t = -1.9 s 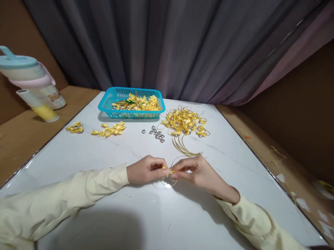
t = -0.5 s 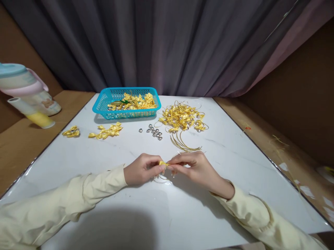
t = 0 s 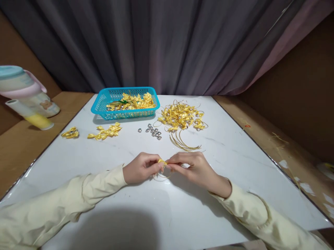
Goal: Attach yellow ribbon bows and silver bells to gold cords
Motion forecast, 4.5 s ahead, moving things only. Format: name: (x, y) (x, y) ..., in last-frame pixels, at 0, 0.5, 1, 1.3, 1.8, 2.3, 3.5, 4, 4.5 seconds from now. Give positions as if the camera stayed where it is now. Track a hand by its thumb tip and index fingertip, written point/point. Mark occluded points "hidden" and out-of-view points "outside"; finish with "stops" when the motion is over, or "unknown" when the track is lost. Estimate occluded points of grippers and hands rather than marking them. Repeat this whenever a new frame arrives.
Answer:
yellow ribbon bow with bell and gold cord loop: (163, 163) (165, 162) (165, 157) stops
needle with yellow thread: hidden (202, 129) (183, 151) (172, 162) (167, 165) (166, 164) (164, 163) hidden hidden
left hand: (165, 164)/(161, 173) (165, 160)/(160, 169) (165, 157)/(161, 166) (164, 155)/(162, 165) (163, 154)/(163, 164) (163, 155)/(164, 165) (162, 153)/(162, 161) (162, 154)/(161, 163) (164, 157)/(161, 167)
right hand: (169, 165)/(165, 166) (222, 122)/(218, 105) (188, 148)/(193, 161) (175, 163)/(173, 171) (173, 166)/(171, 176) (173, 167)/(171, 176) (168, 165)/(171, 175) stops

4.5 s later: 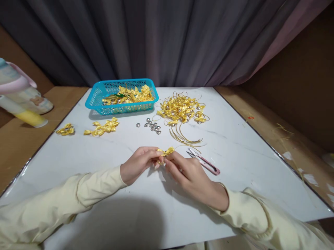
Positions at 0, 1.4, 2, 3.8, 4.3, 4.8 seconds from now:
yellow ribbon bow with bell and gold cord loop: (167, 151) (165, 154) (164, 154) (165, 160) (166, 161) (166, 165)
left hand: (163, 153)/(160, 163) (164, 156)/(160, 165) (162, 156)/(159, 165) (165, 161)/(160, 167) (165, 162)/(159, 168) (166, 165)/(158, 172)
right hand: (168, 162)/(169, 170) (170, 166)/(168, 171) (172, 159)/(170, 155) unknown

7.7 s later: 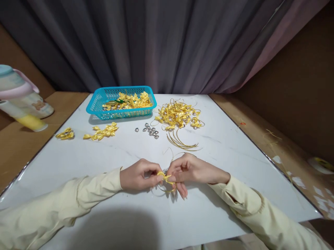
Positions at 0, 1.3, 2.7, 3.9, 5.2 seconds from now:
yellow ribbon bow with bell and gold cord loop: (166, 178) (161, 160) (161, 156) (167, 170) (168, 167)
left hand: (163, 178)/(158, 184) (157, 156)/(152, 163) (162, 157)/(158, 163) (164, 168)/(162, 179) (166, 174)/(166, 179)
right hand: (168, 180)/(170, 186) (166, 175)/(166, 180) unknown

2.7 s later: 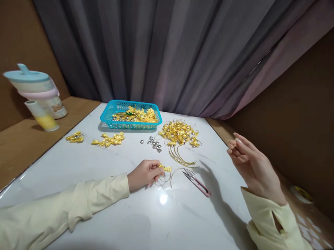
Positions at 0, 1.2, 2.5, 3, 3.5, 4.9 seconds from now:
yellow ribbon bow with bell and gold cord loop: (165, 169) (171, 182) (171, 180) (168, 178) (169, 179) (169, 188)
left hand: (166, 170)/(161, 175) (169, 180)/(165, 191) (170, 186)/(168, 192) (170, 183)/(164, 189) (167, 186)/(164, 193) (167, 195)/(164, 199)

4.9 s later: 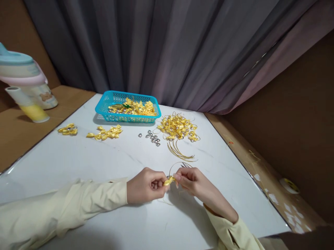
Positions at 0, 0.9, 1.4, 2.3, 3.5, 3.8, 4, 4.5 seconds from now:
yellow ribbon bow with bell and gold cord loop: (169, 181) (169, 185) (168, 173) (165, 162) (166, 157) (166, 159) (167, 162) (170, 174)
left hand: (167, 188)/(164, 192) (167, 192)/(162, 195) (168, 180)/(163, 184) (167, 165)/(162, 173) (168, 158)/(162, 165) (169, 161)/(161, 168) (170, 164)/(163, 170) (171, 175)/(161, 178)
right hand: (172, 174)/(178, 187) (172, 176)/(175, 186) (177, 186)/(177, 194) (166, 174)/(166, 180) (165, 168)/(168, 176) (167, 167)/(168, 173) (169, 165)/(176, 166) (168, 166)/(168, 156)

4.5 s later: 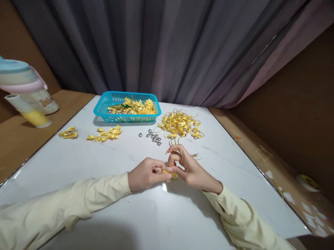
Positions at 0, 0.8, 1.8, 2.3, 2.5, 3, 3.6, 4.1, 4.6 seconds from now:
yellow ribbon bow with bell and gold cord loop: (170, 174) (170, 172) (170, 186) (171, 182) (171, 181) (169, 180) (169, 177) (172, 174) (172, 173)
needle with yellow thread: hidden hidden (220, 126) (200, 145) (192, 153) (171, 174) (170, 171) hidden hidden
left hand: (172, 176)/(161, 179) (172, 173)/(163, 180) (171, 190)/(165, 192) (174, 183)/(167, 185) (173, 184)/(166, 184) (175, 183)/(163, 182) (173, 179)/(165, 182) (170, 171)/(168, 180) (170, 170)/(166, 180)
right hand: (168, 166)/(168, 156) (168, 164)/(172, 150) (222, 124)/(234, 119) (187, 151)/(185, 147) (176, 183)/(167, 177) (173, 170)/(175, 180) (176, 168)/(175, 177) (179, 168)/(176, 175) (178, 165)/(177, 173)

